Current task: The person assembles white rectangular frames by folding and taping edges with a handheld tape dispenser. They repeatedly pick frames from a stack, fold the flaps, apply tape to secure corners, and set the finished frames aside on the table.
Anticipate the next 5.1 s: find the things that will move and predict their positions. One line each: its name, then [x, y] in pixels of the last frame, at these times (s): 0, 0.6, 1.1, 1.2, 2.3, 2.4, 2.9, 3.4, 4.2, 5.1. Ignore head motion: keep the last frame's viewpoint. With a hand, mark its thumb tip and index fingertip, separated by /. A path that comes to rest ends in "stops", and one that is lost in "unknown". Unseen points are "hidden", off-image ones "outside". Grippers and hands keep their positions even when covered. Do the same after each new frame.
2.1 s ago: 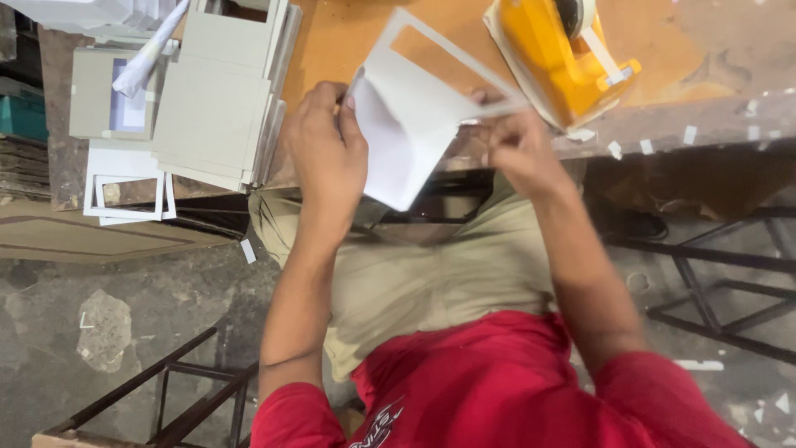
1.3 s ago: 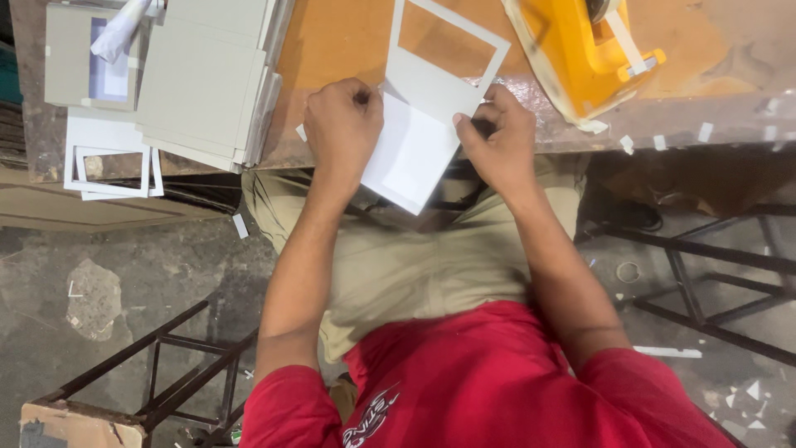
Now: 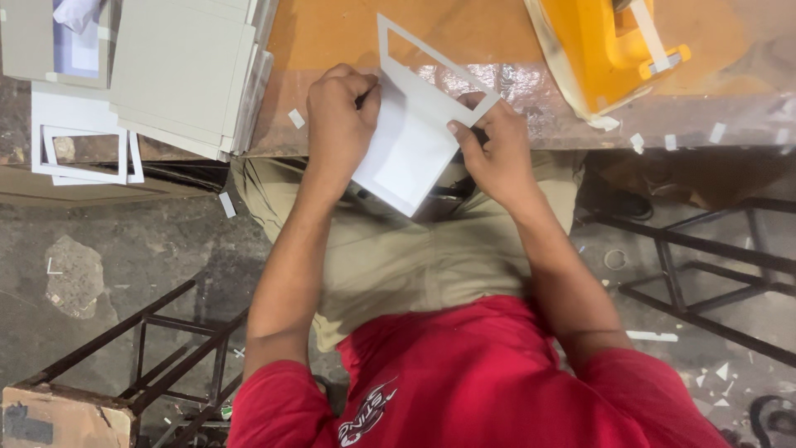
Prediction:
grey and white cardboard box frame with window: [417, 118] [406, 121] [409, 117] [408, 116] [420, 79] [422, 84] [429, 103] [426, 107] [439, 104] [438, 107]
left hand: [376, 88]/[377, 79] [382, 84]/[384, 68] [382, 90]/[393, 81] [380, 90]/[393, 83] [384, 71]/[375, 60] [387, 76]/[381, 63] [396, 82]/[390, 76] [396, 85]/[392, 78] [404, 83]/[397, 78] [403, 83]/[395, 78]
right hand: [454, 126]/[459, 108] [451, 128]/[459, 110] [453, 124]/[461, 106] [452, 124]/[460, 105] [465, 95]/[477, 70] [469, 91]/[476, 67] [470, 93]/[469, 69] [469, 92]/[464, 71] [671, 63]/[678, 53] [690, 85]/[670, 81]

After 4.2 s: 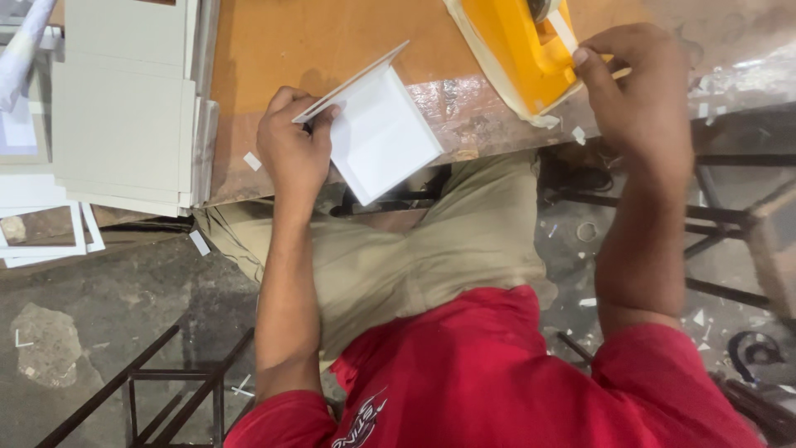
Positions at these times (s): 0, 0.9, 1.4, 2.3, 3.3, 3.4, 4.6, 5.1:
grey and white cardboard box frame with window: [373, 124] [373, 127] [377, 133] [382, 185] [378, 199] stops
small piece of white tape: hidden [596, 73] [607, 111] [469, 119] [430, 142] stops
left hand: [334, 110]/[327, 106] [334, 110]/[324, 106] [335, 108]/[328, 104] [335, 147]/[342, 137] [338, 155]/[342, 145] [338, 154]/[342, 146] [340, 155]/[346, 151] [342, 161]/[346, 156]
right hand: [580, 57]/[585, 46] [604, 73]/[586, 71] [619, 107]/[623, 94] [475, 120]/[483, 64] [442, 143]/[423, 60] [442, 143]/[420, 59] [443, 149]/[421, 67] [438, 149]/[420, 62]

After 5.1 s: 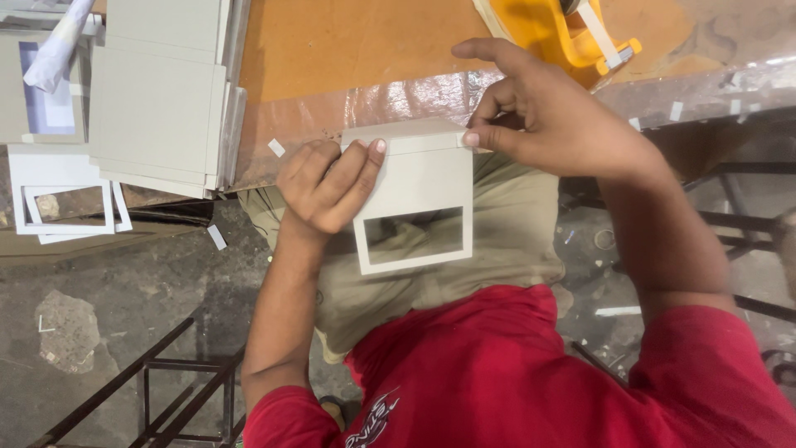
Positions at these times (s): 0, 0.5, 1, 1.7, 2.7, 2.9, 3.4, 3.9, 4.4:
grey and white cardboard box frame with window: [413, 193] [418, 190] [395, 130] [388, 125] [394, 124] [395, 102] stops
left hand: [373, 151]/[379, 145] [368, 150]/[371, 136] [345, 119]/[343, 101] [347, 119]/[346, 109] [358, 108]/[354, 79] [352, 111]/[356, 82] [354, 115]/[356, 82] [347, 114]/[354, 84] [355, 108]/[355, 83]
right hand: [470, 141]/[457, 53] [449, 117]/[483, 25] [425, 88]/[422, 67] [416, 86]/[420, 36] [427, 173]/[439, 64] [453, 139]/[467, 76] [616, 48]/[633, 31] [648, 73]/[660, 66] [662, 91]/[688, 77]

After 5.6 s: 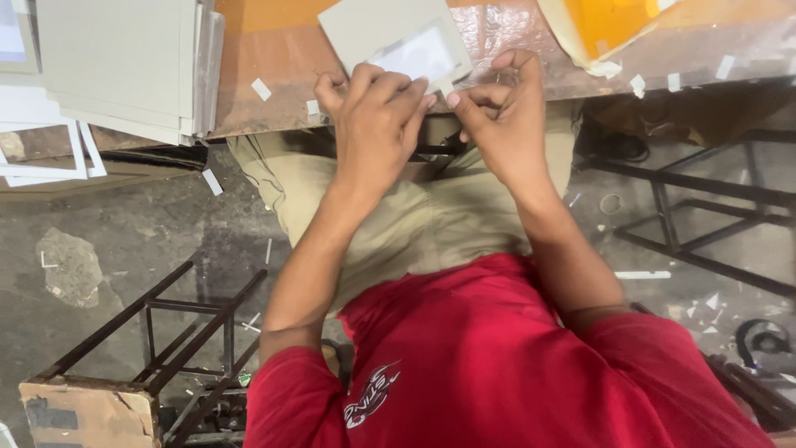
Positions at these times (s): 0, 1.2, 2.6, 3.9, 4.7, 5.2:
grey and white cardboard box frame with window: [396, 44] [402, 44] [400, 53] [400, 65] [420, 107] [381, 48]
left hand: [430, 100]/[424, 83] [431, 106]/[428, 93] [434, 98]/[436, 55] [422, 118]/[359, 18] [437, 187]/[374, 58] [403, 103]/outside
right hand: [454, 95]/[496, 65] [452, 89]/[493, 77] [444, 95]/[480, 78] [444, 104]/[452, 76] [463, 122]/[488, 103] [682, 24]/outside

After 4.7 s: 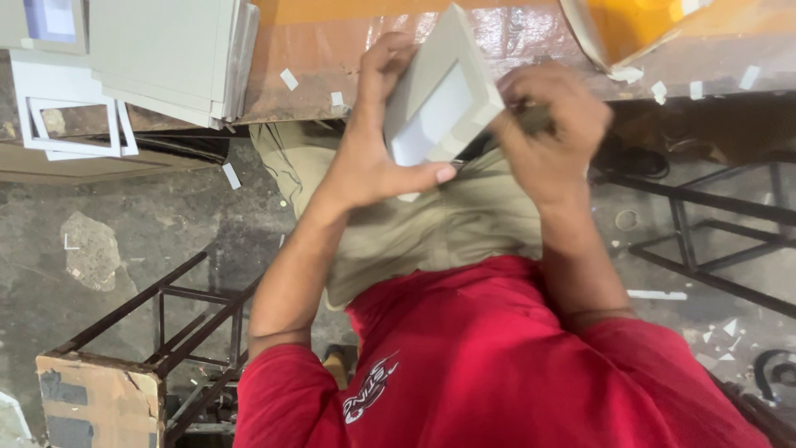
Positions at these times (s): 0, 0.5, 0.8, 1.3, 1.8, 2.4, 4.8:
grey and white cardboard box frame with window: [442, 90] [405, 35] [405, 34] [408, 37] [397, 38] [330, 4] hidden
small piece of white tape: hidden hidden hidden [705, 13] [738, 42] [469, 85] hidden
left hand: [454, 170]/[399, 40] [422, 92]/outside [421, 92]/outside [419, 94]/outside [396, 105]/[407, 27] [371, 34]/[358, 18] unknown
right hand: [482, 106]/[508, 86] [705, 16]/outside [713, 5]/outside [728, 28]/[738, 25] [733, 69]/[746, 62] [475, 98]/[523, 24] [405, 20]/outside

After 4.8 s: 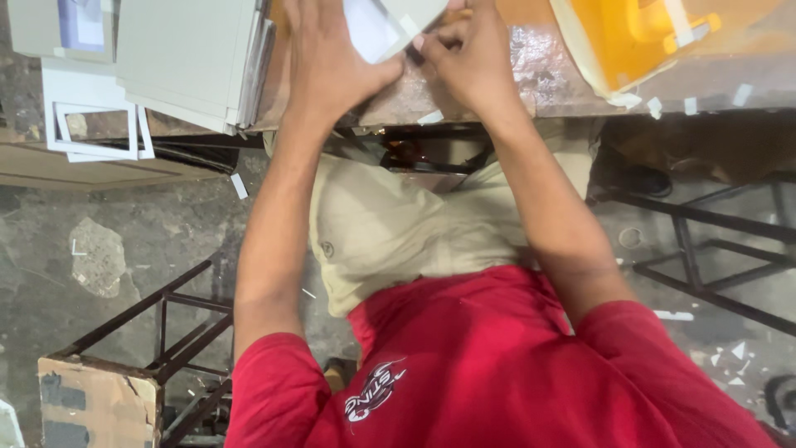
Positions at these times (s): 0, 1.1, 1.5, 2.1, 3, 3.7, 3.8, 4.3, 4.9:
grey and white cardboard box frame with window: hidden [406, 72] [467, 103] [408, 37] [417, 35] [414, 34] [417, 35] [414, 43] [405, 41]
small piece of white tape: hidden [440, 102] [465, 148] [389, 67] hidden hidden hidden hidden hidden
small piece of white tape: hidden hidden hidden hidden [710, 22] [707, 70] [707, 75] [491, 122] [435, 57]
right hand: [422, 39]/[452, 8] [453, 109]/[474, 71] [513, 54]/[524, 37] [503, 85]/[516, 57] [726, 24]/[714, 29] [704, 74]/[707, 77] [714, 84]/[712, 82] [501, 126]/[504, 117] [439, 66]/[446, 31]

